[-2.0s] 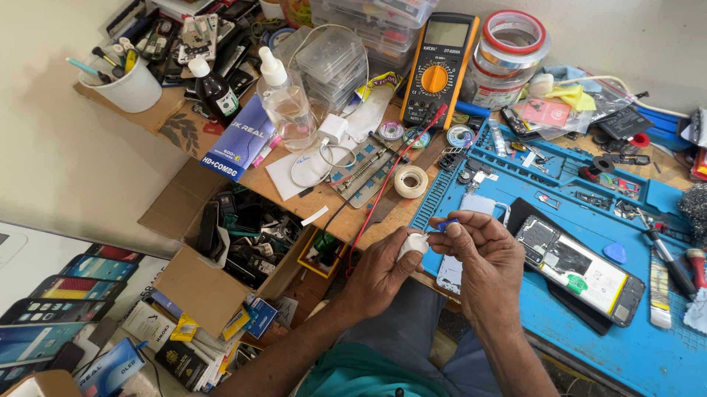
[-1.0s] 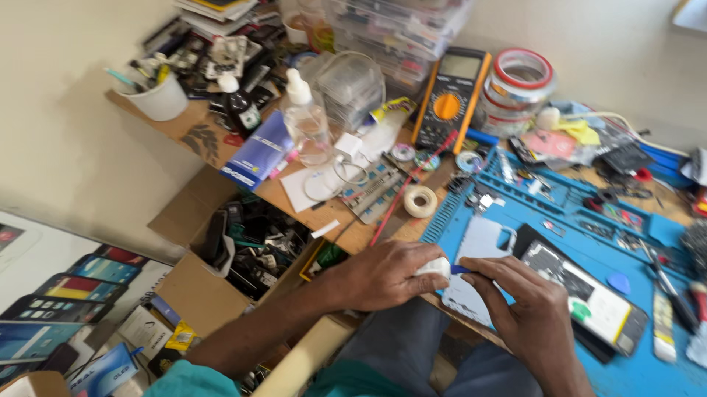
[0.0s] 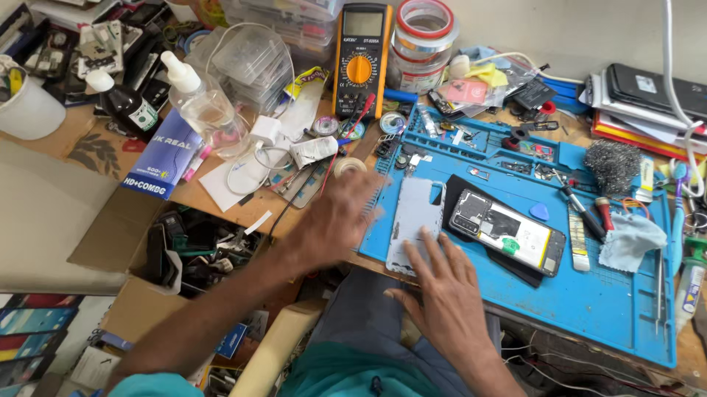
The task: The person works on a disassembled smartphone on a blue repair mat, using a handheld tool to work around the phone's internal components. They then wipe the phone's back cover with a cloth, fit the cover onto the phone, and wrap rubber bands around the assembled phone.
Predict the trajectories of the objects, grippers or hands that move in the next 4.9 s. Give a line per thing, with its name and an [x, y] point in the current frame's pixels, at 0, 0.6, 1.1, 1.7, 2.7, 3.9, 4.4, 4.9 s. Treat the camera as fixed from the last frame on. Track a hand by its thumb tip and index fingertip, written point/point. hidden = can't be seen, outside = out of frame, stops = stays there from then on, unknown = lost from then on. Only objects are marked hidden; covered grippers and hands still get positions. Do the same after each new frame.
pale blue phone back cover: [415, 225] [410, 222] [393, 226] [505, 226] [503, 223] [486, 251] [475, 269] [470, 257]
smartphone body: [507, 232] [507, 232] [507, 232] [507, 232] [507, 232] [486, 250] [470, 267] [464, 255]
light blue cleaning cloth: [631, 241] [631, 241] [631, 241] [631, 241] [631, 241] [631, 241] [631, 241] outside
left hand: [379, 210]/[384, 178] [377, 234]/[385, 199] [358, 225]/[368, 203] [424, 224]/[437, 186] [418, 233]/[459, 213] [473, 225]/[482, 212] [464, 247]/[474, 228] [463, 224]/[467, 209]
right hand: [395, 291]/[411, 244] [375, 272]/[393, 229] [398, 310]/[403, 271] [524, 272]/[519, 224] [518, 273]/[512, 228] [487, 258]/[536, 214] [517, 245]/[521, 228] outside

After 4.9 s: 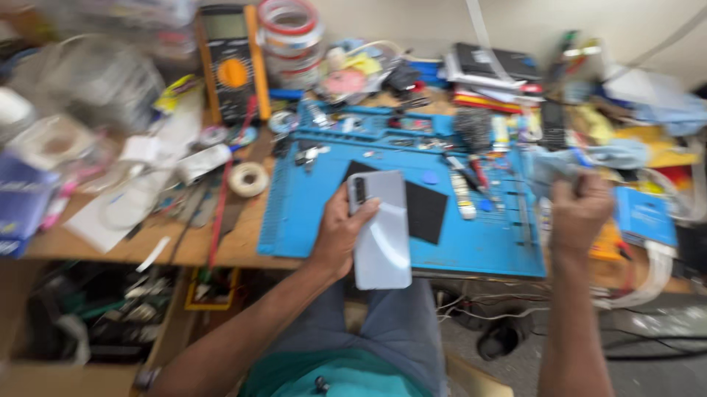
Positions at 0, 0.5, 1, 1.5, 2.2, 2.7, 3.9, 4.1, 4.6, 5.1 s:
pale blue phone back cover: [380, 229] [390, 233] [408, 265] [403, 237] [381, 212] [387, 219] [409, 234] [406, 236] [410, 249] [403, 241]
smartphone body: [380, 229] [390, 233] [408, 265] [402, 237] [381, 212] [387, 219] [408, 235] [406, 236] [410, 249] [403, 241]
light blue cleaning cloth: [556, 171] [418, 229] [419, 200] [438, 183] [417, 233] [415, 236] [450, 195] [451, 199] [434, 203] [439, 191]
left hand: [376, 203]/[378, 188] [394, 209]/[392, 198] [419, 240]/[419, 226] [399, 205]/[420, 202] [382, 208]/[372, 183] [384, 211]/[383, 192] [401, 209]/[410, 200] [399, 195]/[412, 193] [415, 210]/[422, 200] [402, 196]/[412, 193]
right hand: [560, 171]/[560, 159] [411, 229]/[412, 221] [420, 209]/[423, 207] [441, 189]/[434, 186] [413, 235]/[411, 236] [414, 236]/[413, 236] [446, 197]/[448, 185] [448, 198]/[451, 190] [420, 200]/[446, 204] [436, 194]/[434, 192]

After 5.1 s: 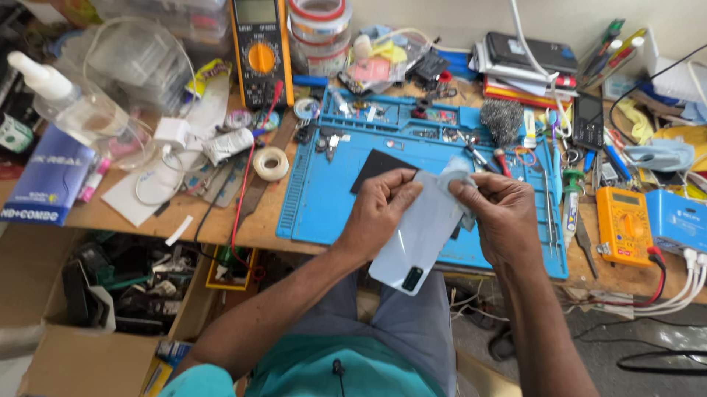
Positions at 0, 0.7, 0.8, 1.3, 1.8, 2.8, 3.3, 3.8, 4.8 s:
pale blue phone back cover: [419, 233] [411, 221] [410, 221] [417, 193] [427, 179] [425, 178] [424, 177] [417, 186] [438, 158]
smartphone body: [419, 233] [411, 221] [410, 221] [417, 193] [427, 179] [425, 178] [424, 177] [417, 186] [438, 158]
light blue cleaning cloth: [458, 181] [451, 199] [454, 203] [464, 204] stops
left hand: [421, 188]/[431, 185] [414, 179]/[423, 173] [415, 181]/[425, 175] [406, 161]/[415, 153] [422, 156]/[431, 144] [431, 143]/[434, 135] [434, 135]/[433, 129] [443, 135]/[442, 135] [412, 171]/[418, 177]
right hand: [456, 187]/[453, 185] [455, 181]/[455, 176] [454, 181]/[456, 180] [498, 158]/[505, 139] [464, 164]/[466, 150] [462, 154]/[466, 146] [449, 162]/[451, 148] [442, 172]/[440, 159] [452, 186]/[449, 177]

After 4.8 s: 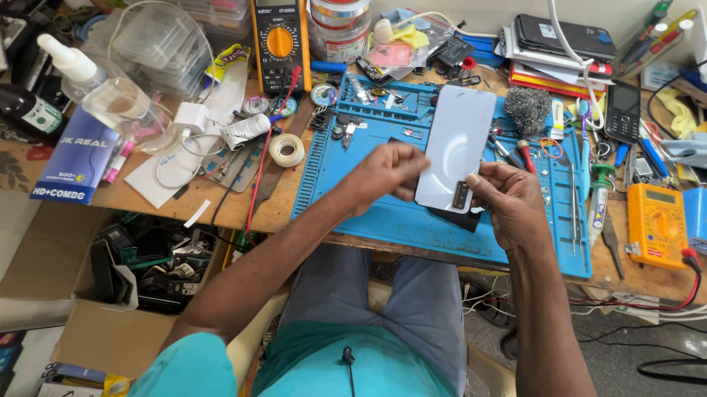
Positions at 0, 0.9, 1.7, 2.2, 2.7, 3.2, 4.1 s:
pale blue phone back cover: [456, 149] [429, 142] [422, 152] [437, 169] [442, 191] [415, 145] [431, 173]
smartphone body: [456, 149] [429, 142] [422, 152] [437, 169] [442, 191] [415, 145] [431, 173]
light blue cleaning cloth: [481, 195] [481, 195] [437, 184] [467, 128] [478, 169] [435, 200] [464, 174]
left hand: [428, 161]/[434, 168] [417, 150]/[429, 143] [415, 163]/[422, 146] [431, 182]/[441, 164] [429, 196]/[445, 181] [419, 146]/[408, 125] [435, 172]/[433, 150]
right hand: [470, 178]/[466, 169] [445, 200]/[445, 180] [444, 184]/[446, 178] [473, 131]/[479, 112] [474, 149]/[470, 136] [477, 197]/[478, 183] [457, 164]/[464, 166]

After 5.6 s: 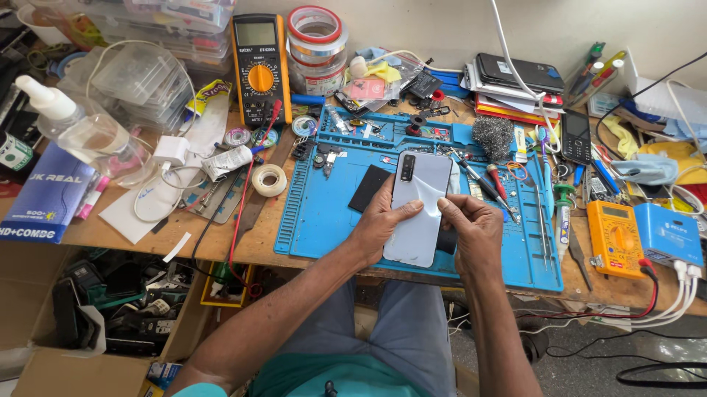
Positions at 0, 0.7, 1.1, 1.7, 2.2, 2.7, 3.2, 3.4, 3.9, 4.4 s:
pale blue phone back cover: [418, 208] [429, 214] [426, 219] [429, 209] [433, 209] [432, 215] [426, 223] [430, 228] [425, 231] [429, 225]
smartphone body: [418, 208] [429, 214] [426, 219] [429, 209] [433, 209] [432, 215] [426, 223] [430, 228] [425, 231] [429, 225]
left hand: [420, 202]/[420, 178] [409, 184]/[421, 176] [411, 175]/[421, 173] [416, 163]/[425, 161] [427, 167]/[432, 165] [424, 166]/[428, 165] [430, 175]/[437, 168] [433, 178]/[440, 172] [428, 173]/[433, 169] [426, 162]/[432, 162]
right hand: [439, 203]/[438, 197] [454, 202]/[452, 193] [451, 208]/[449, 199] [467, 191]/[463, 175] [474, 183]/[475, 171] [469, 181]/[470, 168] [451, 183]/[447, 171] [454, 186]/[451, 175] [444, 179]/[442, 171] [436, 192]/[458, 156]

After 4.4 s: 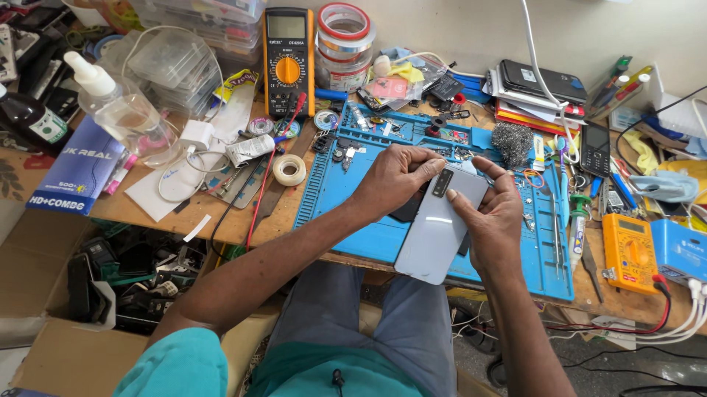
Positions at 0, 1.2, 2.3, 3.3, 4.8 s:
pale blue phone back cover: [441, 225] [451, 167] [370, 164] [372, 163] hidden
smartphone body: [441, 225] [451, 167] [370, 164] [372, 163] hidden
light blue cleaning cloth: hidden hidden [470, 193] [395, 227] hidden
left hand: [443, 163]/[448, 163] [421, 218]/[422, 222] [367, 160]/[387, 151] [373, 161]/[398, 154] outside
right hand: [450, 192]/[475, 159] [445, 225]/[455, 199] [476, 184]/[481, 183] [408, 219]/[403, 208] unknown

